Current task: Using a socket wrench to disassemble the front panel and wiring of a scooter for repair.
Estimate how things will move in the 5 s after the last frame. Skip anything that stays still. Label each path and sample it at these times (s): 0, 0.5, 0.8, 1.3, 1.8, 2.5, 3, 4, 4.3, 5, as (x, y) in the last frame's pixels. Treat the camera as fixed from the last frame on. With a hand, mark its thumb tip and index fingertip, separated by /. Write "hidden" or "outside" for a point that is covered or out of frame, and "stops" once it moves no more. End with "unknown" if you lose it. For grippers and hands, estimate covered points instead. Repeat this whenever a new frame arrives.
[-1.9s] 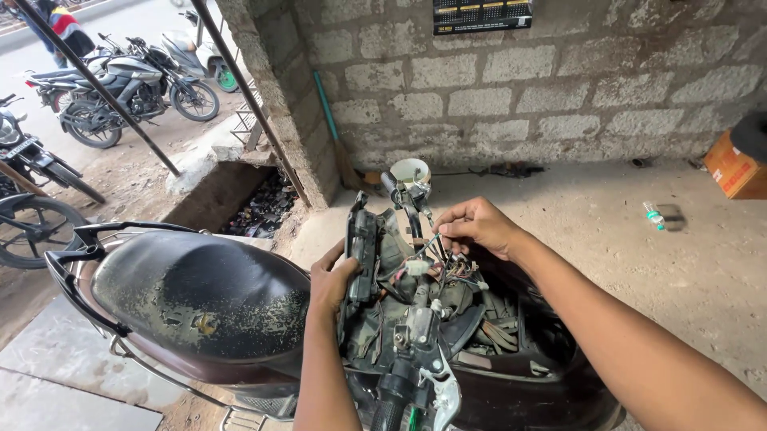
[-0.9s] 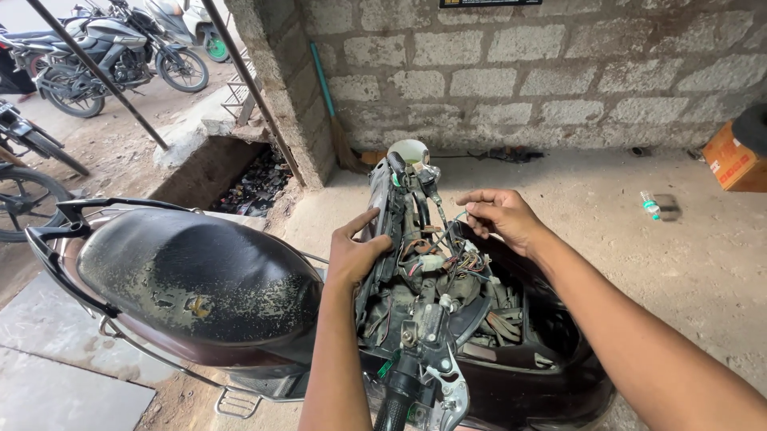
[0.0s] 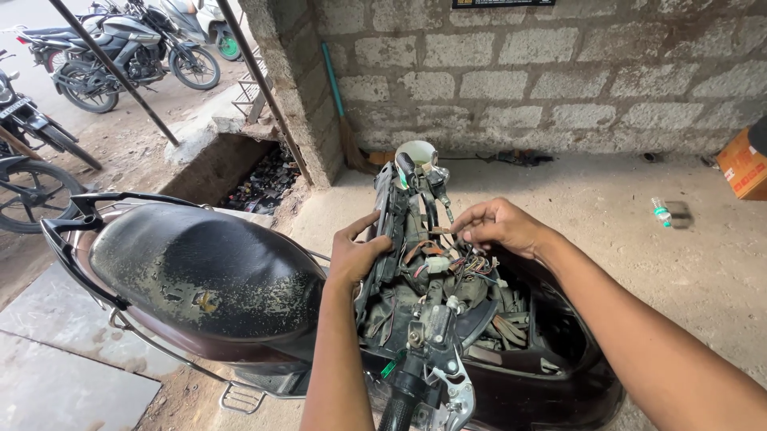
left hand: (386, 243)/(381, 215) (382, 245)/(378, 217) (382, 245)/(378, 216) (378, 246)/(375, 216) (378, 245)/(375, 216) (376, 246)/(373, 215) (377, 247)/(373, 215) (359, 256)/(360, 225) (358, 256)/(358, 226) (368, 256)/(365, 222)
right hand: (467, 239)/(452, 233) (461, 206)/(458, 198) (463, 211)/(460, 204) (467, 225)/(460, 232) (470, 223)/(458, 229) (496, 267)/(492, 265) (488, 236)/(482, 235) (462, 237)/(454, 224) (471, 236)/(464, 224) (467, 236)/(458, 231)

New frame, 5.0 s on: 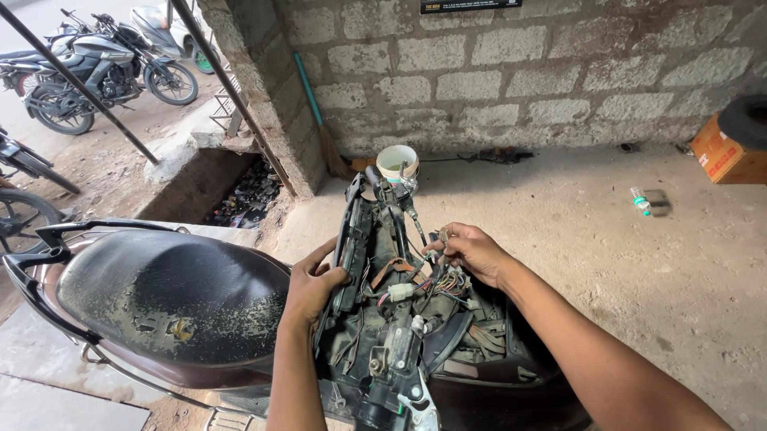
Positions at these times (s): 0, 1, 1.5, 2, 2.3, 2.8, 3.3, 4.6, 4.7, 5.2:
gray handlebar cover with speedometer: (349, 260) (342, 275) (333, 315) (333, 315) (333, 315) (333, 315) (333, 315) (333, 315) (333, 315) (332, 324)
bundle of wires with connectors: (442, 278) (446, 277) (443, 280) (437, 281) (438, 278) (434, 276) (435, 282) (429, 283) (428, 283) (421, 285)
left hand: (343, 274)/(339, 238) (335, 273)/(330, 245) (433, 268)/(432, 261) (410, 260)/(412, 260) (407, 249)/(410, 251) (410, 247)/(412, 249) (410, 259)/(412, 252) (417, 262)/(415, 262) (416, 266)/(416, 263) (327, 285)/(290, 294)
right hand: (443, 245)/(434, 240) (444, 249)/(446, 237) (439, 254)/(440, 244) (441, 227)/(433, 243) (439, 237)/(445, 254) (434, 244)/(439, 260) (435, 245)/(443, 264) (416, 255)/(422, 274) (412, 256)/(413, 271) (418, 263)/(432, 275)

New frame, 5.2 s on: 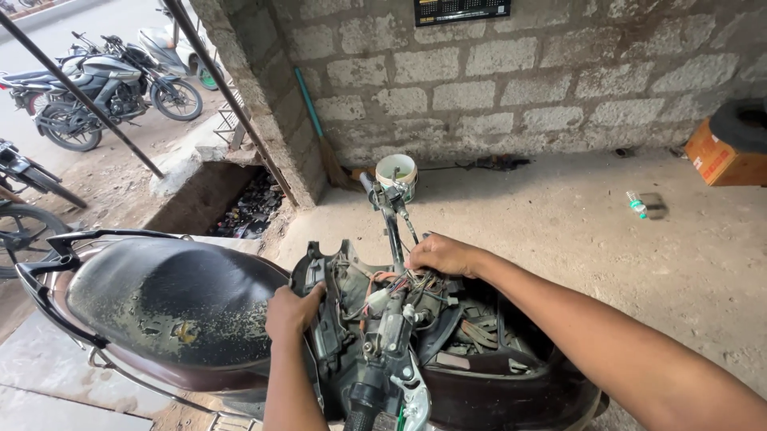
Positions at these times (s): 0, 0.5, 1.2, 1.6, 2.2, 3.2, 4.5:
gray handlebar cover with speedometer: (324, 318) (355, 247) (385, 216) (389, 213) (355, 266) (357, 267) (366, 271)
bundle of wires with connectors: (413, 285) (437, 278) (432, 278) (430, 286) (430, 286) (430, 292) (386, 262)
left hand: (322, 286)/(288, 295) (353, 225)/(342, 232) (385, 239)/(376, 235) (391, 246)/(378, 243) (292, 340)/(332, 341) (328, 343)/(351, 312) (345, 352)/(358, 317)
right hand: (408, 263)/(422, 274) (438, 247)/(443, 261) (424, 249)/(443, 257) (378, 212)/(391, 238) (381, 209)/(386, 223) (406, 311)/(406, 297) (396, 239)/(405, 264)

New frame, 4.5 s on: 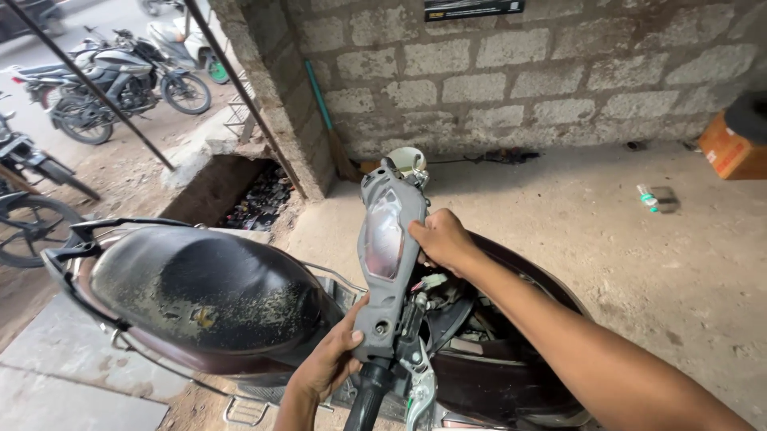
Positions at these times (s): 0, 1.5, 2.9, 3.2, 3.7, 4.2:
gray handlebar cover with speedometer: (387, 249) (366, 247) (340, 224) (346, 225) (340, 229) (340, 230)
left hand: (362, 329)/(372, 300) (429, 279)/(362, 239) (357, 250)/(328, 242) (358, 253)/(331, 248) (346, 269)/(321, 272) (341, 273)/(320, 275)
right hand: (409, 226)/(417, 250) (383, 223)/(395, 243) (349, 161)/(317, 165) (334, 174)/(320, 185) (343, 174)/(322, 188) (354, 175)/(324, 185)

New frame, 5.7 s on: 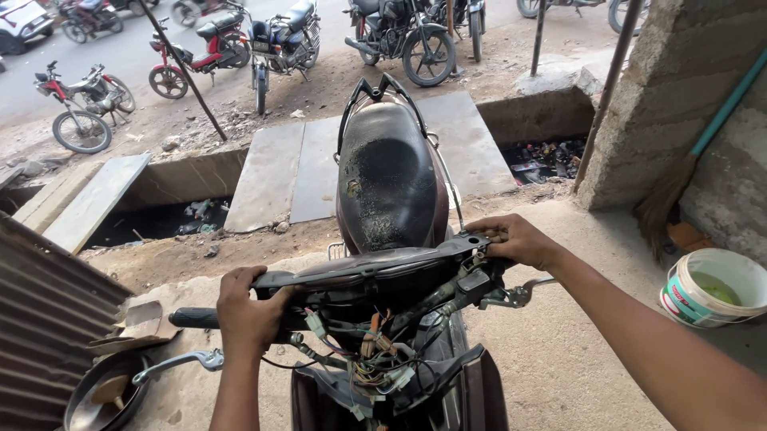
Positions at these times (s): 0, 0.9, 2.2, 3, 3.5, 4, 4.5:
gray handlebar cover with speedometer: (369, 271) (363, 272) (367, 283) (370, 290) (367, 274) (353, 254) (353, 241)
left hand: (295, 287)/(264, 273) (283, 284)/(258, 270) (229, 292)/(247, 290) (237, 297)/(251, 293) (358, 322)/(352, 337) (507, 302)/(504, 305) (449, 258)/(442, 246)
right hand: (488, 254)/(466, 229) (475, 256)/(450, 230) (480, 251)/(455, 231) (473, 255)/(455, 241) (478, 243)/(456, 235) (477, 226)/(456, 217) (488, 219)/(463, 205)

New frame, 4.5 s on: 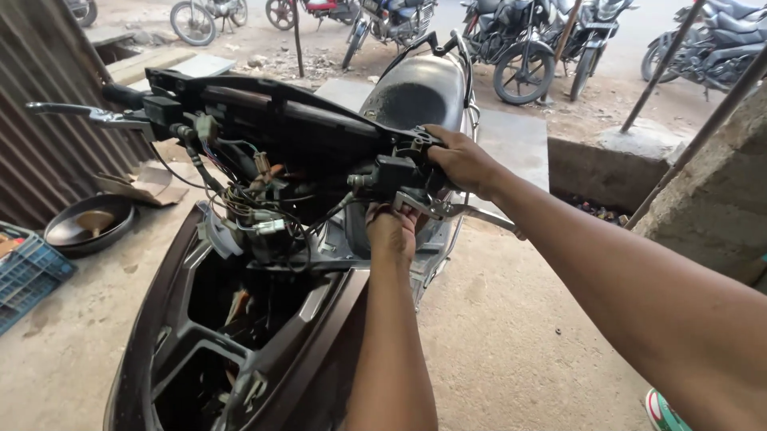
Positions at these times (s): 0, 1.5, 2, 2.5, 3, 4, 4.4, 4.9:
gray handlebar cover with speedometer: (288, 117) (291, 121) (289, 126) (287, 122) (295, 128) (298, 133) (288, 155) (288, 155)
left hand: (390, 200)/(390, 186) (393, 201)/(386, 190) (393, 207)/(381, 193) (397, 199)/(387, 193) (393, 213)/(382, 192) (397, 216)/(391, 192) (405, 238)/(410, 234) (424, 382)/(420, 385)
right hand: (428, 153)/(415, 134) (433, 152)/(426, 137) (434, 156)/(424, 138) (433, 156)/(426, 139) (444, 150)/(428, 134) (431, 146)/(416, 141) (443, 207)/(440, 173) (463, 379)/(454, 362)

